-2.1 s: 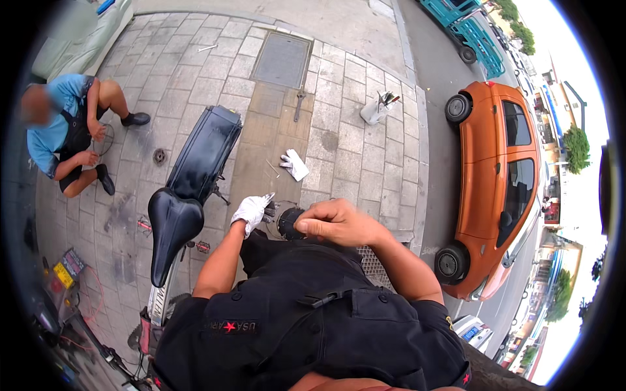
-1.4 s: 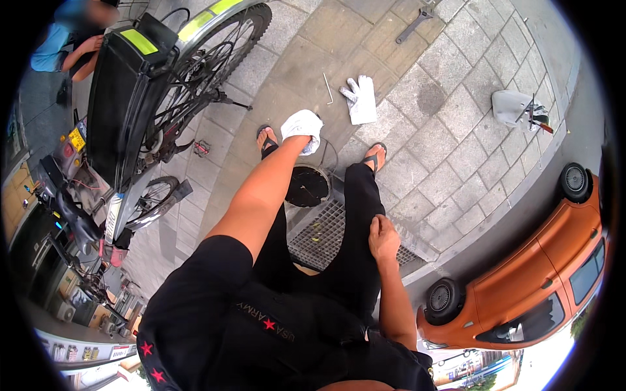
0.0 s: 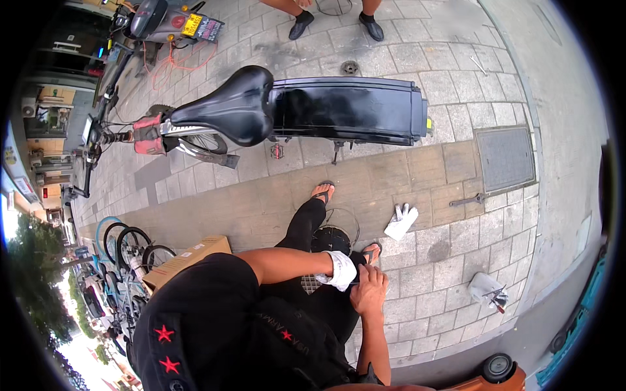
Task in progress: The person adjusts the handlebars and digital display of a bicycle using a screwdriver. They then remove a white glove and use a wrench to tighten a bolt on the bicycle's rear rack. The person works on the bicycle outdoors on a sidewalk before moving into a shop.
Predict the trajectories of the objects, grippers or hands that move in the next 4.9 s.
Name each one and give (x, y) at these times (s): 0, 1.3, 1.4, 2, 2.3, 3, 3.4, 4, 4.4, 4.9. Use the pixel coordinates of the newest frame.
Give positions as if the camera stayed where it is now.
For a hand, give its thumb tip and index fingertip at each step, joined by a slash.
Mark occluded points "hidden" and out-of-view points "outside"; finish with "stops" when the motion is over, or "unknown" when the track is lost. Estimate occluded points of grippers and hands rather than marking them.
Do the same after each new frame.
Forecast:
silver L-shaped hex key: hidden (205, 119) (202, 114) (168, 160) (166, 171) (175, 164) (175, 163) (183, 151) (197, 134) (201, 111)
silver electric bicycle with display and red frame bag: (220, 132) (214, 117) (216, 115) (210, 130) (207, 127) (200, 120) (202, 117) (201, 115) (189, 129) (193, 120)
left hand: (343, 287)/(345, 281) (80, 164)/(81, 158) (81, 160)/(83, 157) (86, 161)/(93, 173) (87, 163)/(92, 175) (86, 162)/(93, 174) (88, 164)/(93, 175) (86, 160)/(93, 173) (85, 156)/(92, 167) (86, 153)/(94, 162)
right hand: (360, 283)/(366, 263) (132, 138)/(137, 137) (130, 134)/(134, 133) (126, 134)/(128, 135) (126, 136)/(127, 137) (124, 136)/(126, 136) (120, 135)/(122, 134) (136, 129)/(139, 130) (139, 127)/(142, 129) (143, 119)/(146, 122)

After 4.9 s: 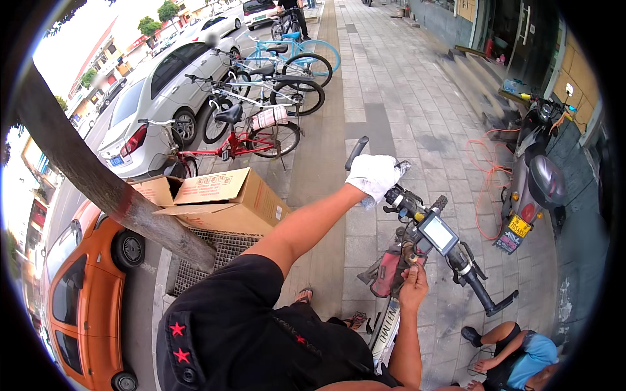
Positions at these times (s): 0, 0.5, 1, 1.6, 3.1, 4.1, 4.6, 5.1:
silver L-shaped hex key: (415, 262) (414, 263) (408, 259) (386, 293) hidden hidden hidden hidden
silver electric bicycle with display and red frame bag: (389, 321) (383, 323) (392, 327) (389, 324) (388, 326) (368, 310) (366, 313) (373, 315)
left hand: (404, 167)/(388, 173) (405, 167)/(389, 174) (396, 163)/(379, 161) (388, 156)/(372, 155) (402, 168)/(385, 175) (402, 175)/(396, 180) stops
right hand: (414, 267)/(412, 262) (416, 266)/(410, 263) (408, 262)/(404, 260) (405, 261)/(398, 260) (414, 259)/(407, 262) (422, 263)/(421, 265) (419, 266)/(420, 263) (417, 263)/(414, 267)

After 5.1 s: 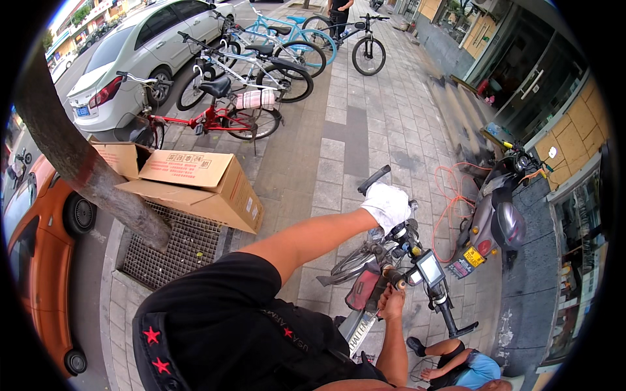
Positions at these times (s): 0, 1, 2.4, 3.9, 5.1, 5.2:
silver L-shaped hex key: hidden hidden hidden hidden (335, 339) (346, 346)
silver electric bicycle with display and red frame bag: (360, 330) (357, 327) (354, 327) (345, 334) (357, 337) (359, 334)
right hand: (392, 283)/(389, 286) (390, 283)/(390, 283) (391, 284)/(395, 284) (324, 324)/(320, 328) (332, 343)/(335, 337) (343, 349)/(349, 345)

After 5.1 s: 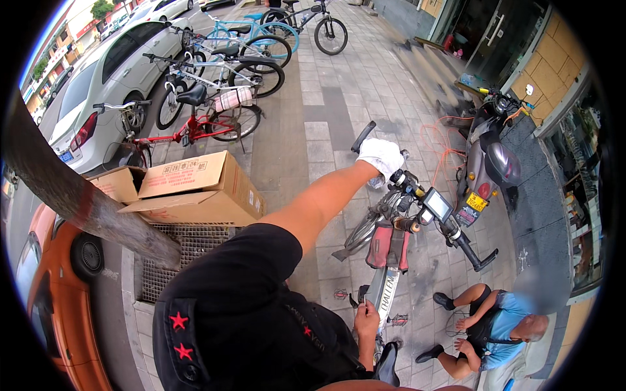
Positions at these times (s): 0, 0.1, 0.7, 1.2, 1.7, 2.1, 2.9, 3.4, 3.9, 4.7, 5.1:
silver L-shaped hex key: (366, 303) (379, 306) (417, 336) (419, 355) stops
right hand: (364, 307)/(365, 302) (377, 309)/(381, 304) (414, 342)/(415, 343) (417, 358)/(416, 360) stops

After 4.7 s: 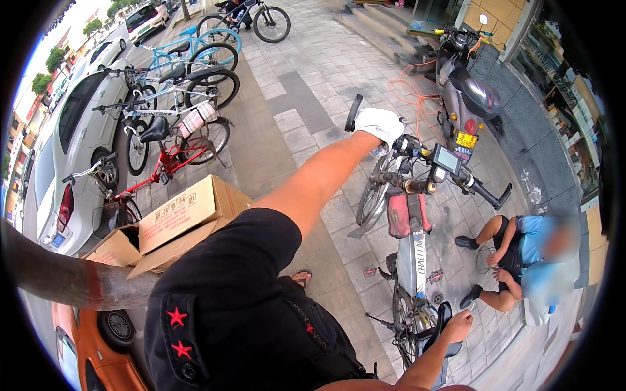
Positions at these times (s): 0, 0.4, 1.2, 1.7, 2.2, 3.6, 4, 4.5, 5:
silver L-shaped hex key: (471, 307) (471, 308) (414, 282) (364, 257) (317, 265) hidden outside (243, 388) outside
silver electric bicycle with display and red frame bag: (418, 258) (418, 262) (413, 256) (405, 254) (412, 252) outside stops
left hand: (400, 126)/(388, 130) (401, 124)/(387, 129) (402, 132)/(395, 133) (401, 137)/(398, 136) (409, 125)/(397, 124) (400, 288)/(405, 289) (384, 371)/(384, 371) outside outside/(379, 386)
right hand: (469, 312)/(467, 315) (469, 311)/(467, 314) (471, 313)/(471, 316) (366, 262)/(370, 260) (323, 272)/(324, 272) (309, 380)/(305, 380) (305, 390)/(299, 388) (247, 384)/(242, 380) outside

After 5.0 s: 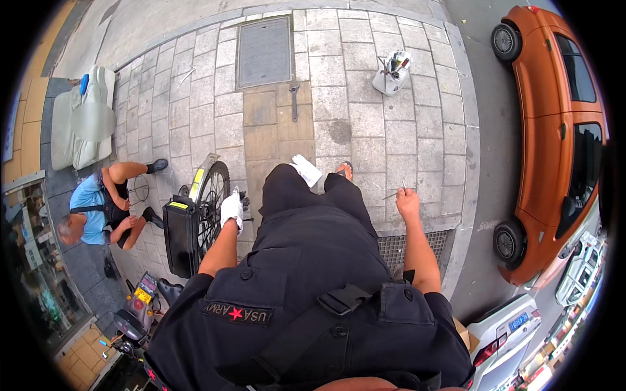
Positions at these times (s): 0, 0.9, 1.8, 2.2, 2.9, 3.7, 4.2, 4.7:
silver L-shaped hex key: (393, 194) (409, 80) (404, 84) (399, 83) (393, 84) (409, 97) (382, 60) (330, 136)
left hand: (235, 190)/(243, 197) (323, 73)/(326, 83) (355, 113)/(354, 120) (358, 111)/(363, 115) (353, 119)/(357, 120) (325, 125)/(330, 131) (340, 187)/(352, 192) (336, 254)/(346, 243)
right hand: (398, 186)/(399, 192) (417, 82)/(414, 86) (415, 89)/(413, 92) (402, 85)/(404, 93) (397, 84)/(397, 91) (411, 90)/(418, 93) (383, 77)/(387, 74) (330, 122)/(333, 120)

